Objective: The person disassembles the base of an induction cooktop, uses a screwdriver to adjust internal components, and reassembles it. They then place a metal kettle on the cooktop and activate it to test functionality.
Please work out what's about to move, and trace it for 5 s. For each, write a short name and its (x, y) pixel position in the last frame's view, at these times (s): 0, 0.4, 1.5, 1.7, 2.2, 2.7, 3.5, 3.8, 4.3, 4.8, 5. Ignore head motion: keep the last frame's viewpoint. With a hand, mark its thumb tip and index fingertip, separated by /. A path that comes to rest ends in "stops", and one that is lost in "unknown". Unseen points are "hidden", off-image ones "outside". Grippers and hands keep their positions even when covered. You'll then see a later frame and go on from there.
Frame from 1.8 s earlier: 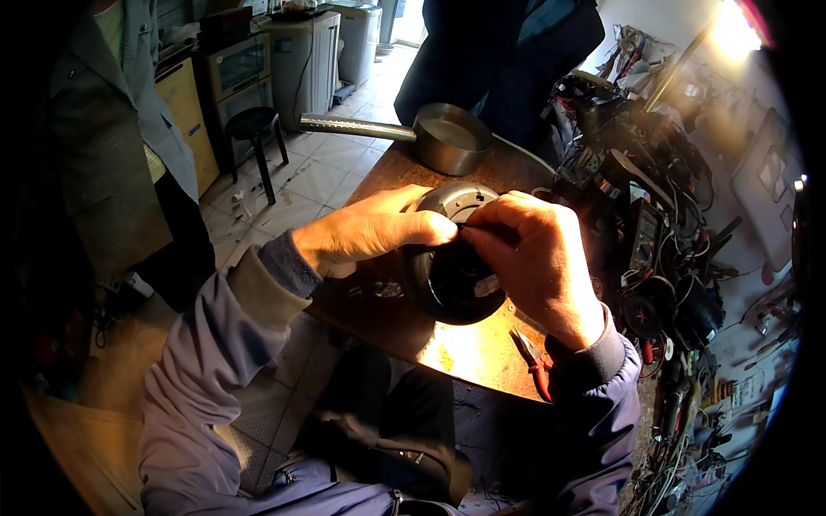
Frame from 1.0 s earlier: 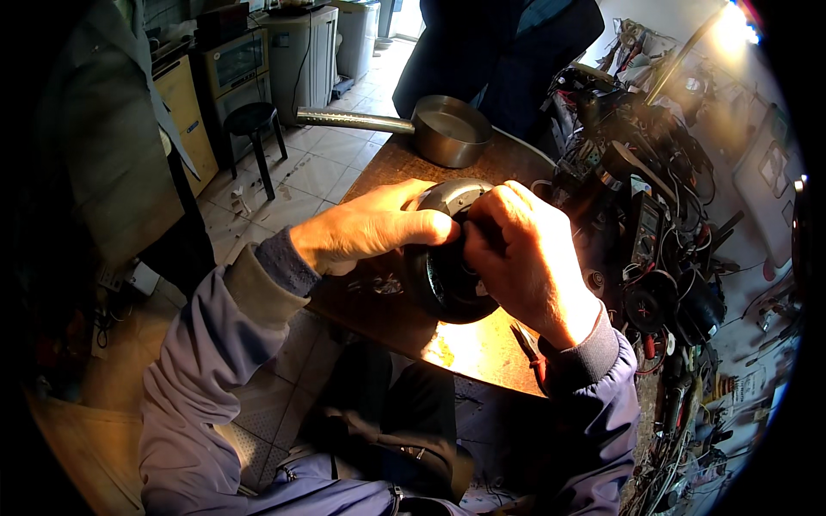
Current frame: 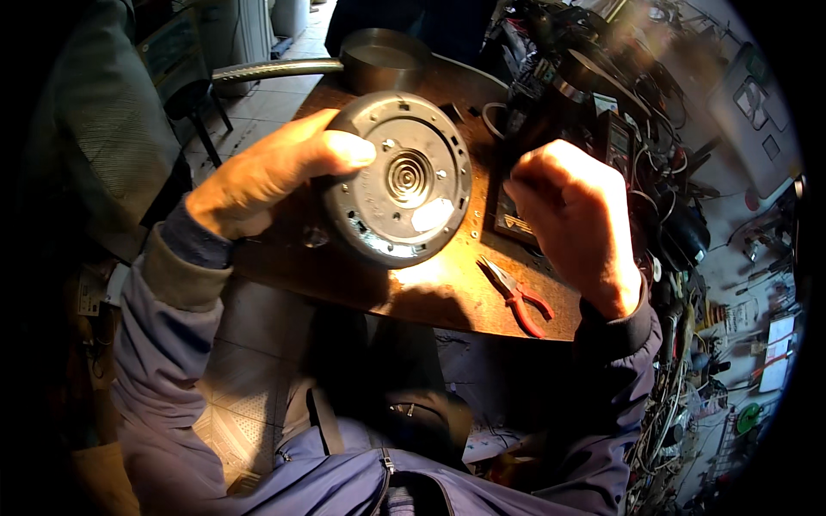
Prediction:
metal kettle with round black base: (398, 179) (402, 181) (401, 178) (404, 179) (405, 182) (404, 184) (411, 185) (392, 180) (361, 170) (340, 164) (321, 161)
small silver screw: hidden hidden (489, 197) (432, 224) (409, 221) (404, 223) hidden hidden (347, 205) hidden hidden
left hand: (374, 149)/(392, 134) (375, 150)/(384, 135) (376, 147)/(392, 133) (381, 150)/(397, 135) (386, 154)/(394, 133) (387, 157)/(393, 132) (395, 164)/(401, 138) (362, 161)/(384, 136) (311, 141)/(343, 141) (287, 133)/(330, 137) (264, 134)/(311, 131)
right hand: (516, 186)/(524, 181) (498, 228)/(501, 212) (486, 205)/(494, 193) (444, 227)/(447, 210) (423, 233)/(424, 222) (414, 234)/(421, 225) (424, 231)/(435, 225) (381, 247)/(399, 226) (488, 330)/(499, 341) (560, 303)/(565, 310) (561, 301)/(565, 311)

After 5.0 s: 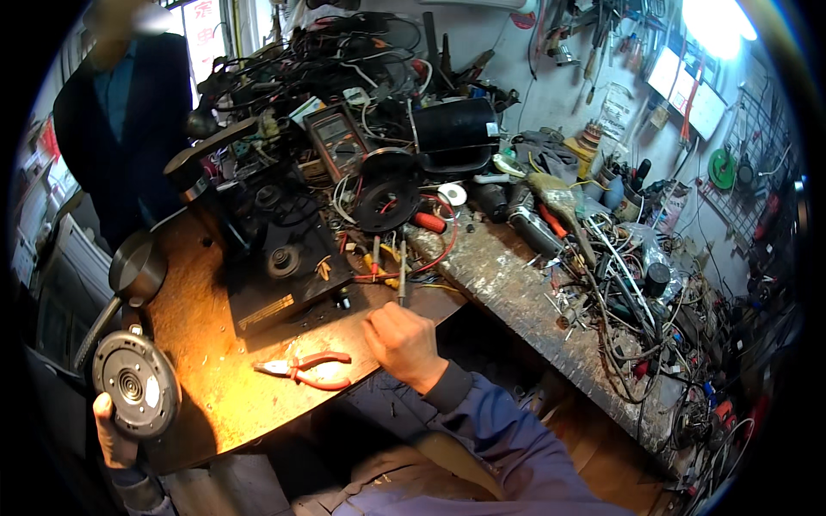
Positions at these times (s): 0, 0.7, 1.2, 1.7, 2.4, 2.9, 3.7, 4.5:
black induction cooktop with spout: (277, 248) (277, 248) (258, 266) (236, 274) (228, 263) stops
left hand: (100, 398)/(122, 370) (100, 396)/(120, 371) (98, 405)/(115, 377) (97, 406)/(115, 380) (102, 401)/(123, 372) (101, 403)/(123, 376) (101, 412)/(122, 383) (119, 384)/(135, 349)
right hand: (366, 322)/(378, 326) (378, 309)/(386, 275) (304, 321)/(314, 284) (271, 355)/(276, 313) (443, 180)/(452, 182) (503, 153)/(513, 147) (407, 183)/(408, 177) (395, 195)/(385, 178)

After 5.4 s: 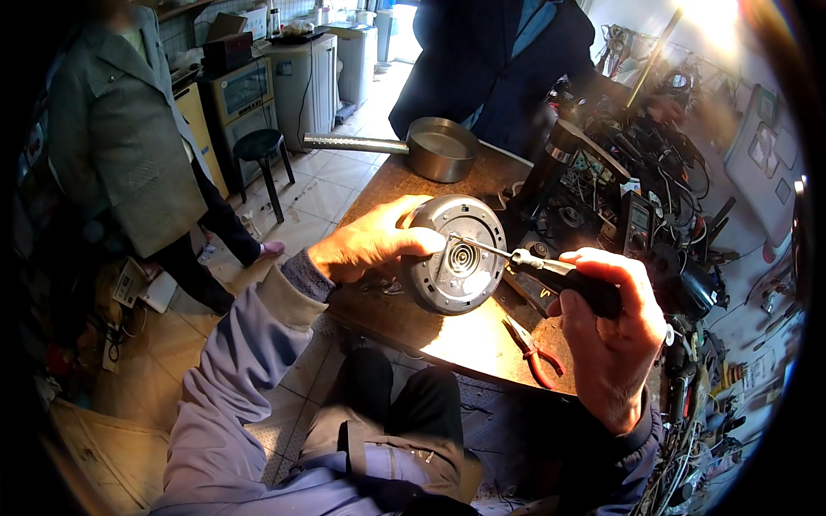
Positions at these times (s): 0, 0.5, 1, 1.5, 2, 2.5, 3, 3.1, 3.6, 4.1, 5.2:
black-handled screwdriver: (539, 267) (539, 265) (540, 265) (540, 264) (530, 273) (530, 251) (527, 250) (530, 249) (525, 253) (522, 255) (520, 259)
right hand: (564, 301)/(578, 266) (570, 298)/(579, 263) (574, 297)/(580, 265) (566, 302)/(579, 264) (556, 310)/(567, 275) (559, 270)/(567, 251) (557, 258)/(570, 239) (551, 256)/(570, 233) (562, 270)/(571, 235) (536, 278)/(565, 241) (532, 290)/(562, 252)

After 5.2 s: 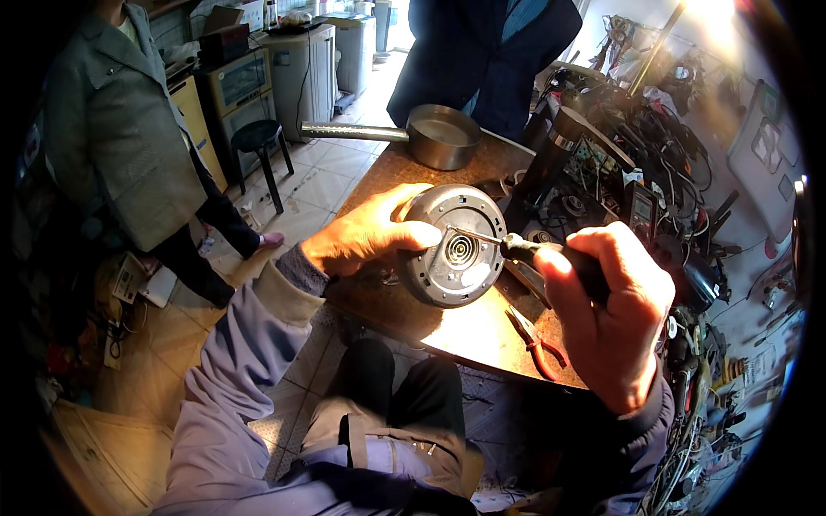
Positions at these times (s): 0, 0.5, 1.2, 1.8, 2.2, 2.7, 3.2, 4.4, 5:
metal kettle with round black base: (452, 245) (453, 246) (454, 247) (456, 246) (459, 263) (452, 243) stops
black-handled screwdriver: (528, 250) (528, 253) (531, 253) (530, 254) (537, 268) (524, 252) (544, 299) (533, 314) (535, 299)
left hand: (441, 238)/(448, 198) (442, 241)/(449, 198) (444, 242)/(449, 200) (445, 245)/(450, 198) (446, 259)/(447, 206) (439, 236)/(445, 200) (431, 225)/(441, 194) (437, 230)/(442, 194) (441, 235)/(447, 195)
right hand: (540, 282)/(571, 243) (536, 269)/(570, 236) (545, 275)/(573, 245) (539, 271)/(574, 252) (547, 279)/(577, 251) (541, 276)/(569, 248) (563, 317)/(581, 299) (545, 342)/(560, 315) (556, 304)/(571, 277)

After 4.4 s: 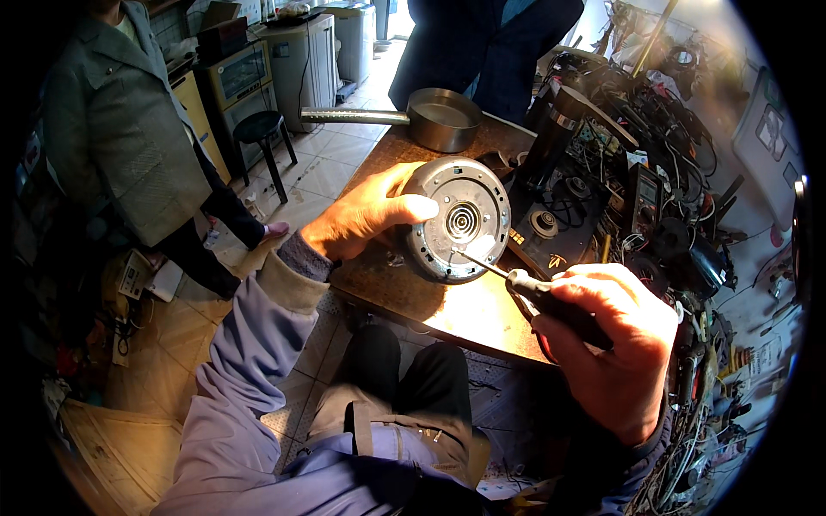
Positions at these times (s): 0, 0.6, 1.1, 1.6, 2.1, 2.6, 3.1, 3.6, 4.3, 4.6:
black-handled screwdriver: (534, 290) (535, 273) (532, 277) (520, 325) (538, 301) (534, 296) (533, 289) (532, 296) stops
left hand: (435, 208)/(442, 174) (440, 213)/(447, 175) (443, 216)/(443, 172) (449, 228)/(438, 179) (454, 229)/(450, 180) (449, 225)/(441, 179) (443, 227)/(439, 180) (451, 225)/(434, 173) (448, 228)/(434, 177) (444, 228)/(431, 180)
right hand: (548, 320)/(563, 291) (558, 279)/(573, 250) (555, 306)/(570, 269) (529, 355)/(552, 328) (549, 332)/(568, 306) (555, 314)/(571, 295) (561, 315)/(562, 286) (542, 316)/(567, 286) (537, 317)/(567, 284) (542, 311)/(569, 295)

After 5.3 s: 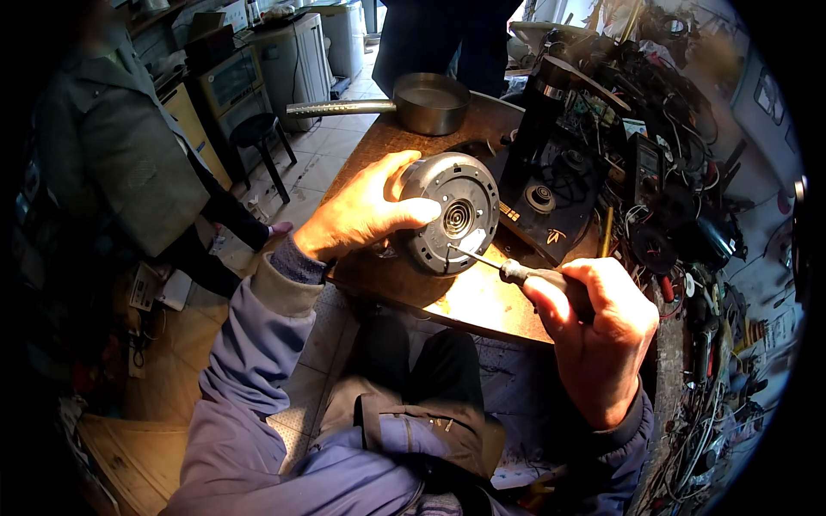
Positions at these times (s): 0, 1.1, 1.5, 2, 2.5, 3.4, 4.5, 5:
black-handled screwdriver: (524, 276) (523, 276) (522, 278) (522, 277) (556, 248) (561, 224) (554, 230) (558, 234)
right hand: (545, 298)/(563, 275) (528, 298)/(557, 271) (526, 300)/(558, 276) (530, 296)/(555, 272) (562, 275)/(587, 252) (573, 235)/(591, 202) (574, 240)/(594, 227) (565, 255)/(592, 216)

